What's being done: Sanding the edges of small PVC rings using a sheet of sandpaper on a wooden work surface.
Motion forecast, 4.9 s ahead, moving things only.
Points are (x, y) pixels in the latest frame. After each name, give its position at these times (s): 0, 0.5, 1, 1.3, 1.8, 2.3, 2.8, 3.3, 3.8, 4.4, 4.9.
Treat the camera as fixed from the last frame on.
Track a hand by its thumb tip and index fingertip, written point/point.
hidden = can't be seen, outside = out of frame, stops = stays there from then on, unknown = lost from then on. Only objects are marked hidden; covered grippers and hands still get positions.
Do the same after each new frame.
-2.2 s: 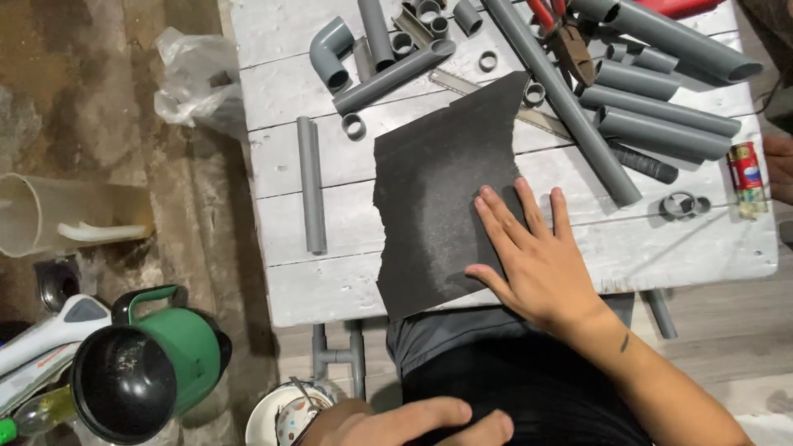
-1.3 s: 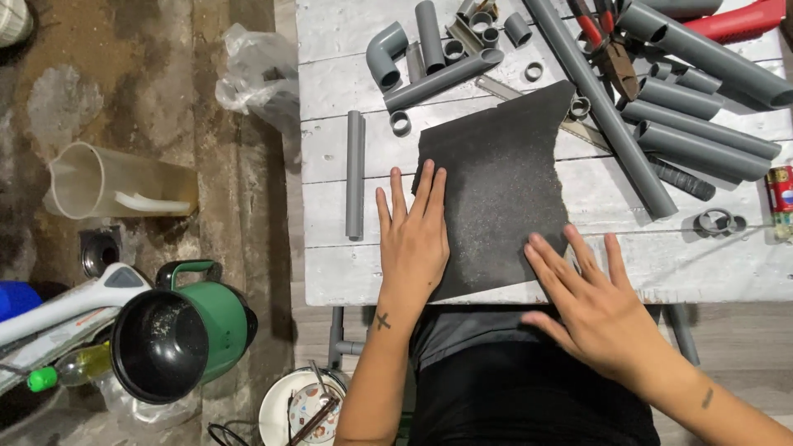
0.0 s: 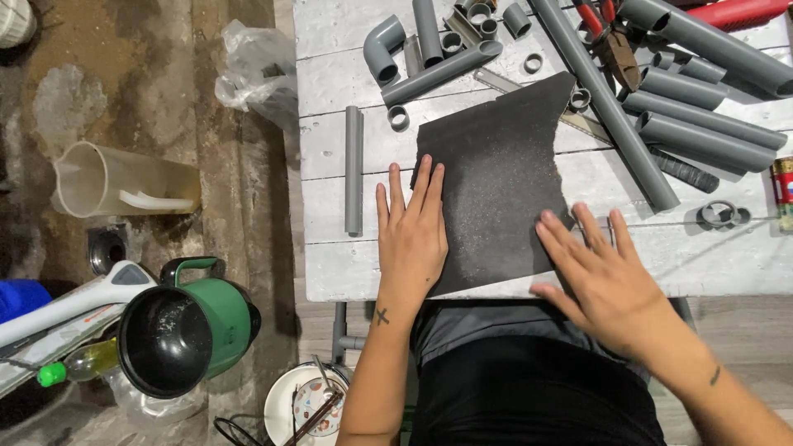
dark torn sandpaper sheet: (492, 186) (492, 186) (492, 186) (506, 200) (521, 200) (709, 107) (431, 77) (534, 189) (524, 188) (514, 191) (514, 191)
small gray PVC ring: hidden hidden (540, 240) hidden hidden hidden hidden hidden (608, 221) (555, 225) (553, 225)
left hand: (436, 210)/(438, 167) (437, 207)/(438, 167) (429, 211)/(427, 175) (454, 153)/(461, 113) (460, 138)/(465, 109) (497, 202)/(521, 183) (216, 133)/(178, 96) (460, 109)/(484, 83) (464, 184)/(471, 155) (462, 207)/(461, 173) (459, 204)/(458, 171)
right hand: (531, 292)/(541, 223) (487, 260)/(495, 196) (542, 280)/(541, 236) (546, 256)/(537, 231) (568, 246)/(562, 230) (577, 253)/(577, 234) (582, 249)/(583, 231) (626, 240)/(615, 224) (598, 231)/(592, 224) (552, 250)/(553, 239) (547, 246)/(554, 239)

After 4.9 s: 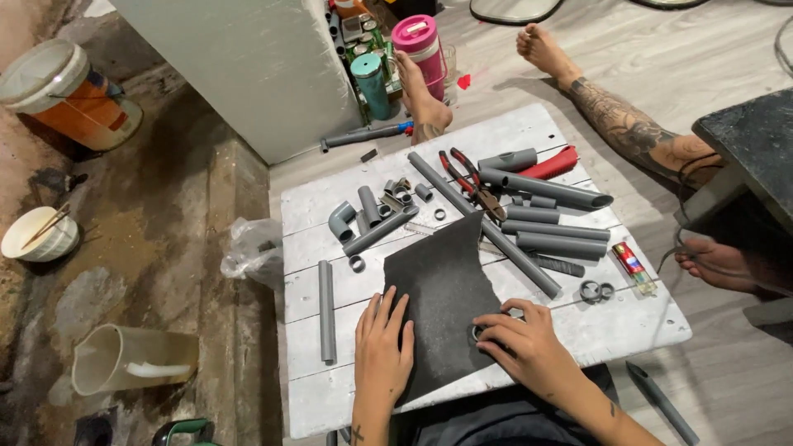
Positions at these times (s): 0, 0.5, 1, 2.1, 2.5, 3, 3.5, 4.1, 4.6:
right hand: (480, 349)/(483, 343) (480, 345)/(481, 342) (480, 351)/(491, 347) (483, 350)/(477, 338) (483, 349)/(478, 340) (484, 350)/(478, 342) (484, 351)/(479, 343) (484, 354)/(479, 347) (457, 362)/(452, 363)

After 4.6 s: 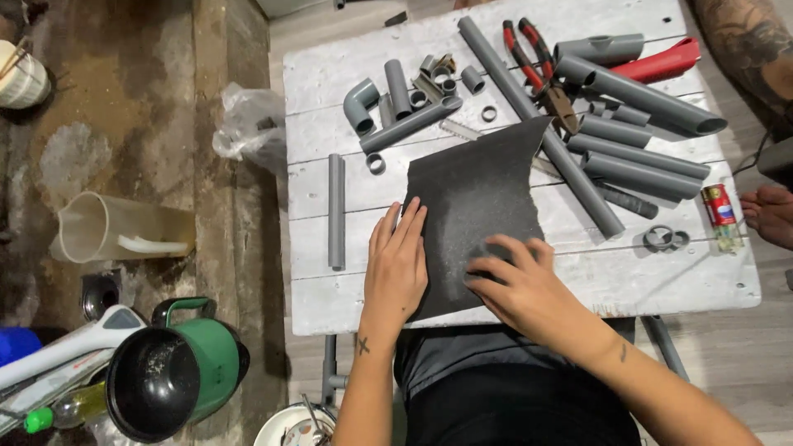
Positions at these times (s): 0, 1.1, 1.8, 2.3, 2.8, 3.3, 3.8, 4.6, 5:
small gray PVC ring: hidden (469, 243) (477, 255) (505, 254) (510, 250) hidden hidden hidden hidden
left hand: (418, 238)/(424, 207) (412, 355)/(404, 305) (357, 308)/(343, 271) (442, 263)/(433, 226) (441, 265)/(429, 226) (439, 263)/(428, 224) (434, 256)/(429, 219) (437, 259)/(431, 230) (413, 262)/(409, 228)
right hand: (479, 284)/(473, 285) (395, 293)/(351, 274) (490, 269)/(475, 254) (521, 269)/(511, 256) (531, 271)/(517, 251) (531, 288)/(514, 268) (506, 279)/(490, 271) (479, 266)/(471, 256) (501, 267)/(492, 255)

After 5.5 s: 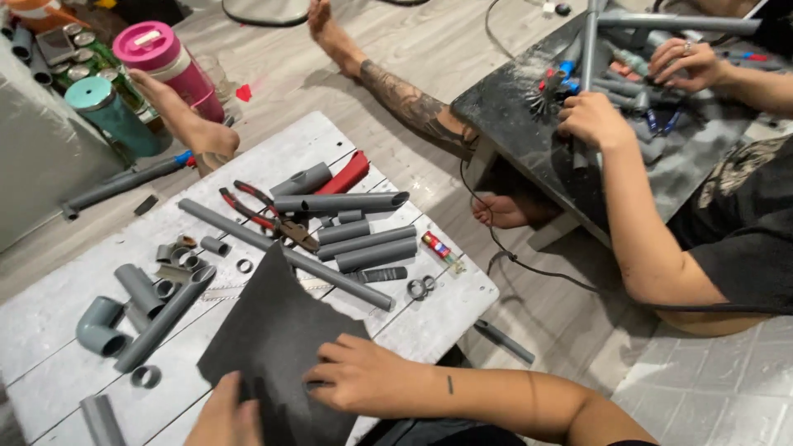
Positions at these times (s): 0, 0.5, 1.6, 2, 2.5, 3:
left hand: (251, 416)/(231, 383) (296, 394)/(273, 365) (293, 397)/(275, 364) (290, 394)/(270, 364) (279, 397)/(278, 390) outside/(56, 432)
right hand: (330, 398)/(324, 392) (353, 380)/(341, 373) (355, 373)/(349, 370) (345, 383)/(336, 380) (314, 378)/(317, 374) (134, 387)/(129, 421)

